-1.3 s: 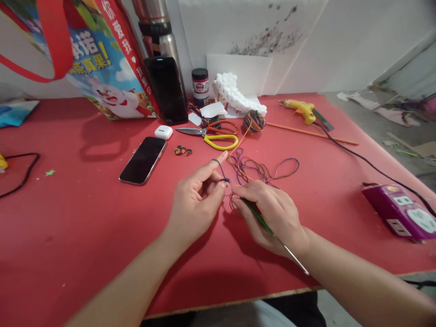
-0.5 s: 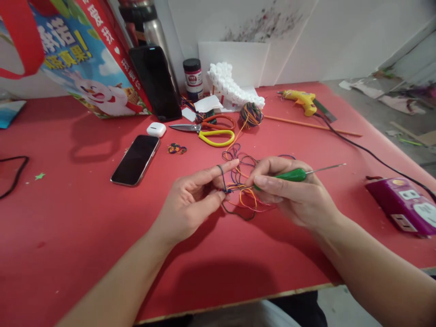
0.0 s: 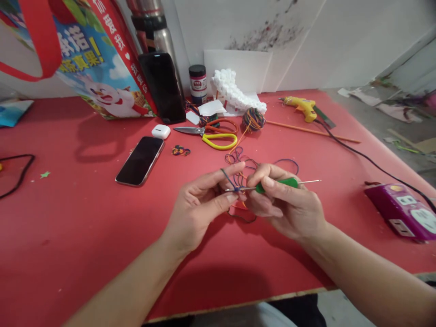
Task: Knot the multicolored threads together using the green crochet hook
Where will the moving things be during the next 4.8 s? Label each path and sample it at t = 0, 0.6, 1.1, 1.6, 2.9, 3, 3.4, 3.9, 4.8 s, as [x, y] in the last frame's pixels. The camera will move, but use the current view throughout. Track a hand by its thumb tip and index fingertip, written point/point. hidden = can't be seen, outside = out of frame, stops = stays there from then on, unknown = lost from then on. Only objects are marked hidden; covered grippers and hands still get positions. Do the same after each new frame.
green-handled crochet hook: [278, 184] [271, 182] [271, 187] [266, 184] [265, 182] [266, 182] [264, 183] [265, 180] [267, 179]
multicolored threads with small knot: [237, 190] [230, 184] [234, 191] [230, 182] [229, 179] [229, 179] [228, 180] [228, 177] [232, 178]
left hand: [243, 194]/[240, 165] [236, 185]/[230, 162] [241, 191]/[238, 167] [237, 188]/[230, 162] [232, 185]/[227, 155] [233, 185]/[228, 155] [236, 181]/[227, 155] [229, 178]/[225, 157] [233, 180]/[221, 147]
right hand: [261, 177]/[255, 188] [252, 174]/[240, 178] [250, 185]/[249, 187] [251, 176]/[245, 173] stops

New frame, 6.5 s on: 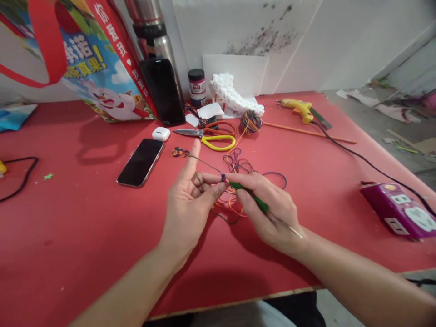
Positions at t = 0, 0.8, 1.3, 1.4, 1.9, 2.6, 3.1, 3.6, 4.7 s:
green-handled crochet hook: [252, 197] [251, 198] [264, 189] [269, 188] [286, 182] [251, 182] [249, 181] [254, 180] [267, 188]
multicolored threads with small knot: [225, 179] [226, 182] [225, 183] [225, 184] [232, 196] [230, 184] [228, 180] [226, 180] [237, 202]
left hand: [234, 183]/[199, 141] [235, 184]/[199, 143] [235, 192]/[208, 143] [233, 191]/[208, 142] [240, 207]/[226, 152] [241, 190]/[220, 148] [233, 181]/[215, 146] [231, 181]/[208, 142] [245, 203]/[237, 160]
right hand: [239, 193]/[224, 180] [238, 194]/[225, 182] [252, 189]/[237, 179] [256, 187]/[242, 178] [269, 180]/[260, 182] [249, 175]/[237, 174] [246, 177]/[235, 174] [248, 177]/[237, 172] [258, 179]/[249, 190]

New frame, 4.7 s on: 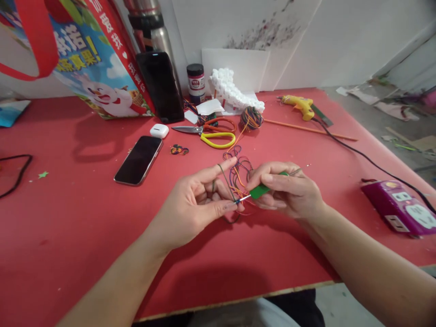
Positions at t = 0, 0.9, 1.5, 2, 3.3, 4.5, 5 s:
green-handled crochet hook: [268, 185] [279, 181] [279, 177] [263, 198] [272, 185] [255, 176] [257, 184]
multicolored threads with small knot: [237, 200] [240, 203] [236, 194] [223, 179] [227, 186] [227, 179] [227, 185]
left hand: [246, 201]/[237, 157] [243, 207]/[232, 164] [237, 200]/[226, 160] [232, 179]/[215, 157] [227, 186]/[228, 153] [228, 179]/[224, 150] [233, 182]/[220, 145]
right hand: [260, 177]/[249, 188] [267, 173]/[261, 186] [262, 170]/[259, 180] [243, 197]/[226, 189] [250, 179]/[248, 191] [250, 167]/[244, 172] [254, 174]/[243, 179]

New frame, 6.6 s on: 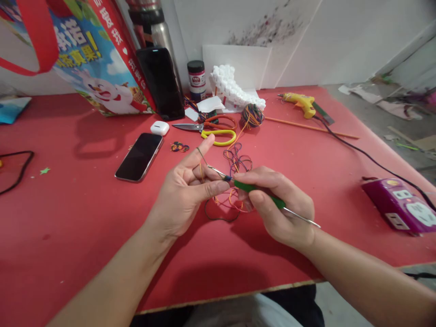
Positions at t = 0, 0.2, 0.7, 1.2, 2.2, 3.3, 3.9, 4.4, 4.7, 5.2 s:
green-handled crochet hook: [262, 193] [263, 190] [271, 187] [281, 183] [256, 174] [257, 171] [259, 181] [257, 193] [260, 183] [274, 181]
multicolored threads with small knot: [228, 180] [224, 177] [222, 175] [223, 181] [226, 174] [226, 169] [228, 179] [229, 179] [229, 191] [237, 204]
left hand: [233, 181]/[207, 132] [231, 178]/[210, 131] [227, 176]/[213, 132] [230, 188]/[221, 137] [231, 177]/[220, 140] [222, 171]/[216, 143] [235, 177]/[219, 141] [239, 181]/[227, 153] [237, 197]/[230, 151] [238, 208]/[237, 162]
right hand: [246, 193]/[232, 181] [252, 186]/[237, 178] [256, 182]/[242, 175] [267, 177]/[253, 178] [253, 163]/[245, 169] [254, 162]/[243, 163] [245, 178]/[237, 173] [239, 195]/[227, 176] [254, 178]/[240, 183] [261, 180]/[255, 188]

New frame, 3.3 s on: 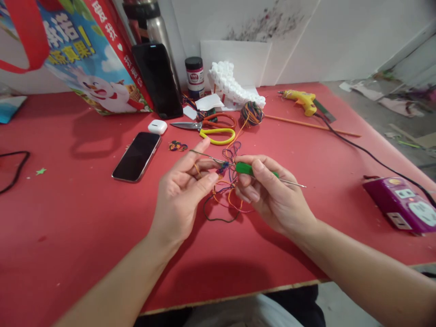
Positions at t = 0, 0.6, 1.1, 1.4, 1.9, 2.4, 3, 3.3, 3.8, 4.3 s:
green-handled crochet hook: [256, 171] [258, 181] [256, 194] [259, 184] [274, 181] [276, 181] [270, 185] [268, 192] [241, 207] [247, 213]
multicolored threads with small knot: [224, 169] [227, 179] [227, 179] [227, 191] [236, 205] [235, 205] [229, 198] [226, 190] [220, 178] [221, 177]
left hand: [220, 171]/[214, 142] [234, 177]/[217, 140] [237, 181]/[226, 152] [235, 198]/[229, 150] [237, 209]/[236, 161] [235, 206]/[235, 167] [224, 201]/[228, 168] [229, 191]/[220, 163] [221, 179]/[218, 160] [224, 176]/[213, 143]
right hand: [253, 162]/[241, 163] [244, 179]/[236, 173] [238, 196]/[225, 177] [253, 179]/[239, 184] [261, 180]/[254, 189] [258, 181]/[254, 189] [248, 185]/[246, 195] [247, 186]/[241, 197] [228, 199]/[215, 191] [229, 199]/[217, 186]

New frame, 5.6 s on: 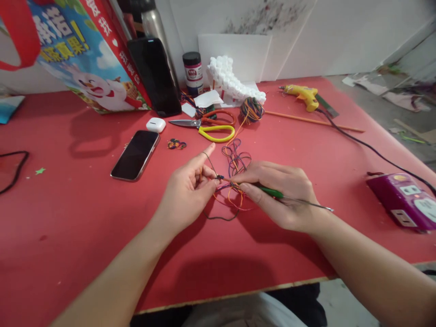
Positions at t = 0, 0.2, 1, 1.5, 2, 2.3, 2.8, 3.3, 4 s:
green-handled crochet hook: [264, 190] [263, 193] [275, 174] [265, 181] [260, 175] [262, 187] [258, 177] [260, 179] [254, 177]
multicolored threads with small knot: [221, 179] [221, 179] [229, 187] [234, 187] [232, 180] [232, 190] [229, 179] [230, 180] [227, 178]
left hand: [221, 181]/[216, 147] [221, 180]/[215, 147] [228, 187]/[238, 156] [241, 189]/[234, 150] [232, 181]/[224, 150] [236, 184]/[224, 143] [230, 178]/[218, 143] [231, 179]/[221, 141] [228, 174]/[221, 143]
right hand: [244, 185]/[233, 190] [243, 189]/[231, 192] [251, 175]/[248, 181] [254, 181]/[239, 180] [248, 176]/[249, 174] [251, 191]/[249, 187] [246, 173]/[243, 171] [249, 176]/[242, 173] [245, 173]/[238, 173]

